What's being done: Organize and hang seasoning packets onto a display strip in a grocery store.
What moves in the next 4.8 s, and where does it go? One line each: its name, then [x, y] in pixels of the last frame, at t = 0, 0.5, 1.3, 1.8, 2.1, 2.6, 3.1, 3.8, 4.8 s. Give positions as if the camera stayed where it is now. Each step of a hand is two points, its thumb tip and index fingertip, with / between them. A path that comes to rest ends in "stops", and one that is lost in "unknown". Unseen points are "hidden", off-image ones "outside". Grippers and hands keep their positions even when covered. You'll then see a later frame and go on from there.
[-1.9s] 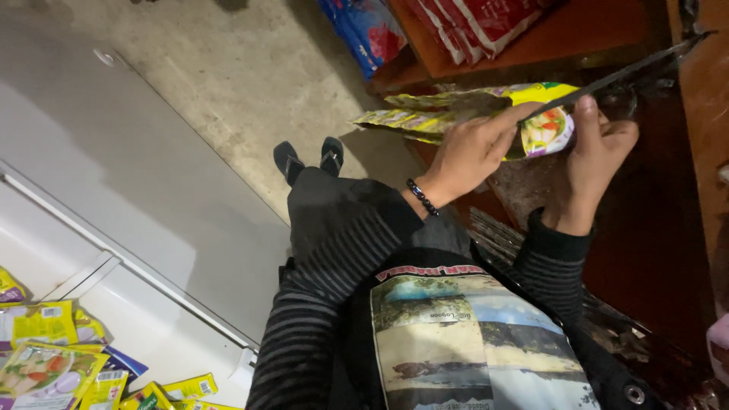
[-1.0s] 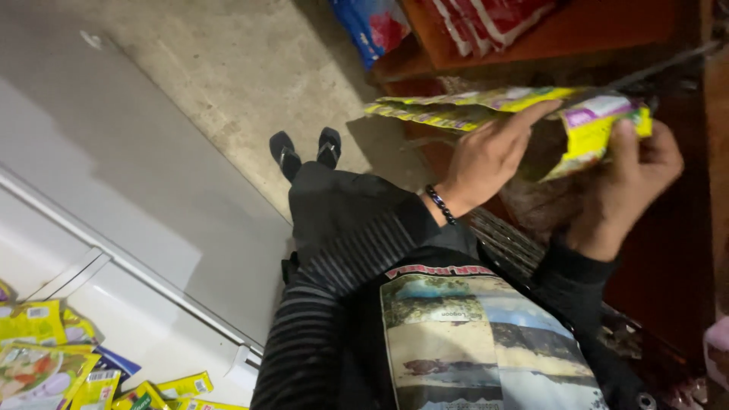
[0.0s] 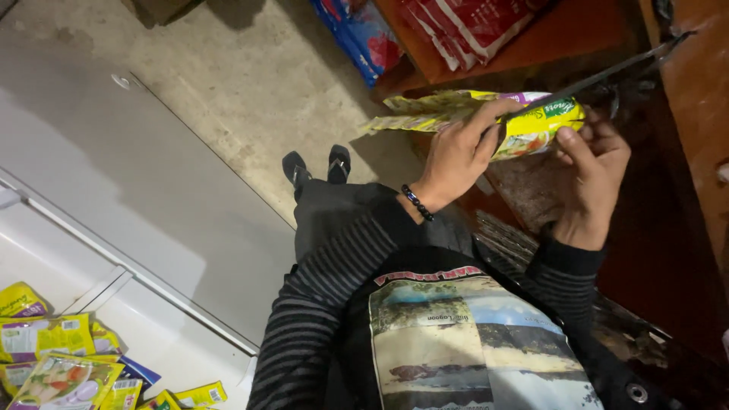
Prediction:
yellow seasoning packet strip: [530, 120] [525, 133] [513, 109] [512, 97] [513, 90] [502, 88] [471, 88] stops
single yellow and purple seasoning packet: [63, 385] [63, 385] [63, 385] [63, 385] [63, 385] [63, 385] [63, 385] [63, 385] [75, 409]
black hanging cord loop: [604, 74] [604, 78] [592, 59] [591, 52] [592, 48] [594, 40] [594, 40] hidden hidden
left hand: [496, 128]/[512, 98] [503, 136]/[515, 109] [498, 99]/[517, 72] [494, 93]/[508, 56] [494, 88]/[509, 47] [467, 99]/[497, 47] [353, 132]/[347, 106] [176, 281]/[146, 258] outside
right hand: [565, 128]/[565, 127] [571, 114]/[590, 118] [534, 120]/[550, 109] [523, 112]/[538, 101] [520, 107]/[539, 92] [488, 119]/[513, 94] [451, 155]/[448, 145] [184, 238]/[169, 227] [71, 395]/[60, 381]

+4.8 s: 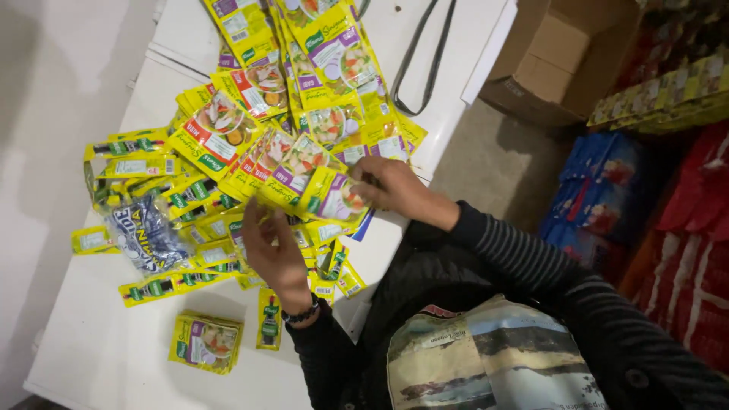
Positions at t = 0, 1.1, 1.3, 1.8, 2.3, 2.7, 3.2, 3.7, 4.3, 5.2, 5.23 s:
long yellow and purple seasoning packet strip: hidden [334, 7] [334, 7] [334, 7] [307, 52] [306, 43] [456, 85] [635, 41] hidden outside outside
short yellow and purple seasoning packet strip: [334, 48] [318, 26] [296, 72] [244, 184] [214, 198] [214, 198] [214, 198] [214, 198] [214, 198] hidden hidden
single yellow and purple seasoning packet: [335, 196] [257, 232] [257, 232] hidden hidden hidden hidden hidden hidden hidden hidden
left hand: [278, 213]/[255, 199] [322, 122]/[304, 105] [273, 132]/[294, 99] [225, 190]/[212, 170] [344, 172]/[351, 160] [310, 151]/[344, 125] [336, 55]/[357, 39] outside [517, 206]/[532, 166] [606, 338]/[612, 312] [614, 342]/[620, 319]
right hand: [355, 192]/[362, 179] [357, 69]/[354, 57] [348, 124]/[336, 107] [378, 167]/[370, 148] [349, 114]/[345, 108] [381, 69]/[378, 63] [450, 259]/[454, 250] [481, 239]/[488, 233] [509, 281]/[545, 223] [619, 355]/[614, 333] [617, 358]/[613, 336]

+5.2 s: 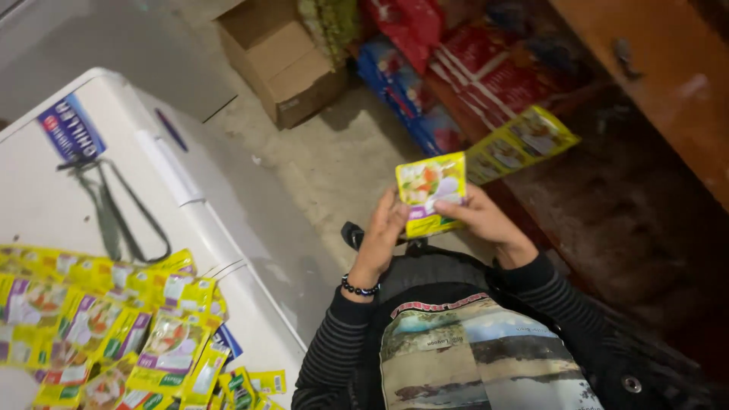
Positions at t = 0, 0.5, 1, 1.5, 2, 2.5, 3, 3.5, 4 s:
long yellow and purple seasoning packet strip: [433, 194] [538, 201] [589, 156] [571, 123] [587, 110] [612, 97] [605, 85] outside [603, 46]
black hanging cord loop: hidden [585, 78] [585, 78] [585, 78] [585, 78] [569, 86] [571, 83] [566, 91] [568, 94]
left hand: [405, 209]/[406, 184] [445, 189]/[460, 187] [482, 192]/[491, 181] [483, 159]/[494, 161] [499, 115]/[499, 117] [526, 105]/[526, 100] [522, 114]/[530, 98] [515, 135]/[529, 99] [510, 143]/[535, 102]
right hand: [439, 205]/[427, 192] [471, 227]/[459, 210] [499, 218]/[486, 206] [504, 203]/[500, 185] [528, 197]/[528, 183] [537, 197]/[538, 183] [534, 194]/[542, 179] [571, 139]/[564, 129] [561, 122]/[549, 136]

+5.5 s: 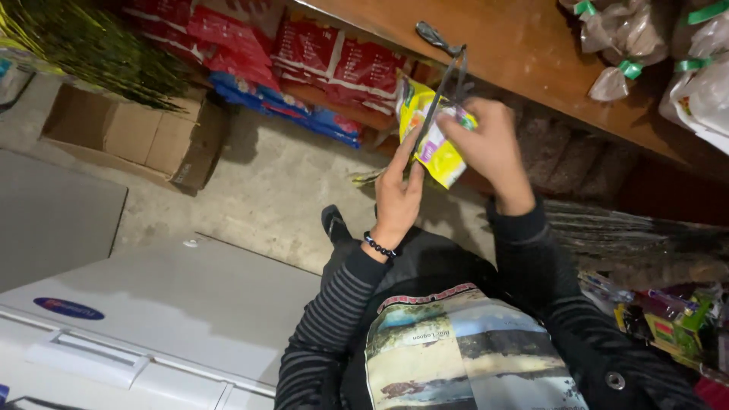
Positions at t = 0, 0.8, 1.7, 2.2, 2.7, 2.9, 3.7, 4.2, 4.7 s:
long yellow and purple seasoning packet strip: [439, 142] [446, 158] [449, 146] [430, 138] [451, 152] [443, 146] [430, 137] [435, 145] [449, 148]
left hand: [418, 165]/[415, 127] [412, 157]/[403, 123] [415, 155]/[403, 123] [407, 151]/[404, 123] [415, 153]/[416, 123] [412, 152]/[410, 123] [412, 153]/[409, 126] [411, 151]/[407, 136] [417, 158]/[414, 131]
right hand: [443, 119]/[458, 123] [477, 172]/[473, 167] [462, 121]/[476, 123] [452, 144]/[454, 133] [462, 140]/[462, 132] [452, 132]/[463, 121] [439, 112]/[466, 106] [467, 139]/[483, 117] [470, 146]/[471, 136]

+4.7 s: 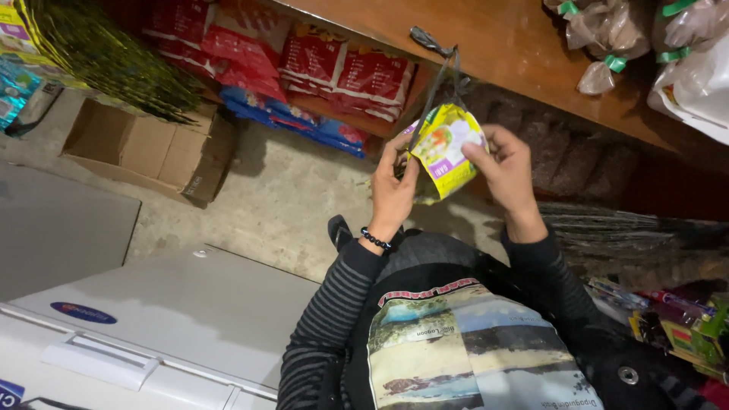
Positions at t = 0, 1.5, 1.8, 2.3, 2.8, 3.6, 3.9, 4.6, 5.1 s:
long yellow and purple seasoning packet strip: [447, 150] [436, 144] [433, 141] [441, 133] [496, 110] [484, 97] [482, 97] [490, 101] [480, 94]
black hanging cord loop: [432, 93] [427, 99] [422, 102] [436, 93] [492, 65] [481, 51] [476, 55] [474, 53] [478, 41]
left hand: [415, 159]/[412, 135] [410, 156]/[406, 136] [408, 152]/[405, 129] [409, 148]/[409, 112] [449, 158]/[425, 126] [437, 139]/[415, 119] [435, 146]/[417, 130] [434, 144]/[418, 127] [432, 137]/[424, 116]
right hand: [466, 148]/[467, 138] [470, 136]/[490, 116] [467, 139]/[489, 127] [473, 135]/[494, 130] [503, 105]/[494, 99] [477, 98]/[471, 102] [472, 92]/[468, 92] [494, 105]/[502, 123] [468, 97]/[460, 93]

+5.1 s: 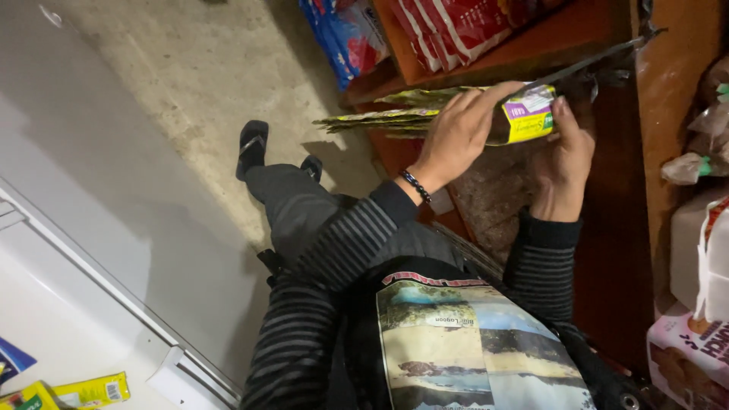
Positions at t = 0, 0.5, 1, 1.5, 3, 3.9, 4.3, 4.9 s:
long yellow and purple seasoning packet strip: [526, 115] [514, 106] [497, 98] [477, 99] [455, 87] stops
black hanging cord loop: [581, 66] [582, 57] [569, 60] [545, 53] [541, 32] hidden hidden hidden
left hand: [491, 111]/[513, 83] [491, 80]/[520, 68] [487, 78]/[518, 60] [492, 78]/[502, 55] [410, 93]/[376, 38] [226, 195]/[209, 178] [57, 280]/[25, 267] outside
right hand: [561, 101]/[549, 93] [547, 91]/[544, 86] [540, 93]/[537, 88] [534, 99]/[534, 96] [466, 128]/[495, 127] [345, 150]/[343, 143] [151, 163]/[167, 164] outside

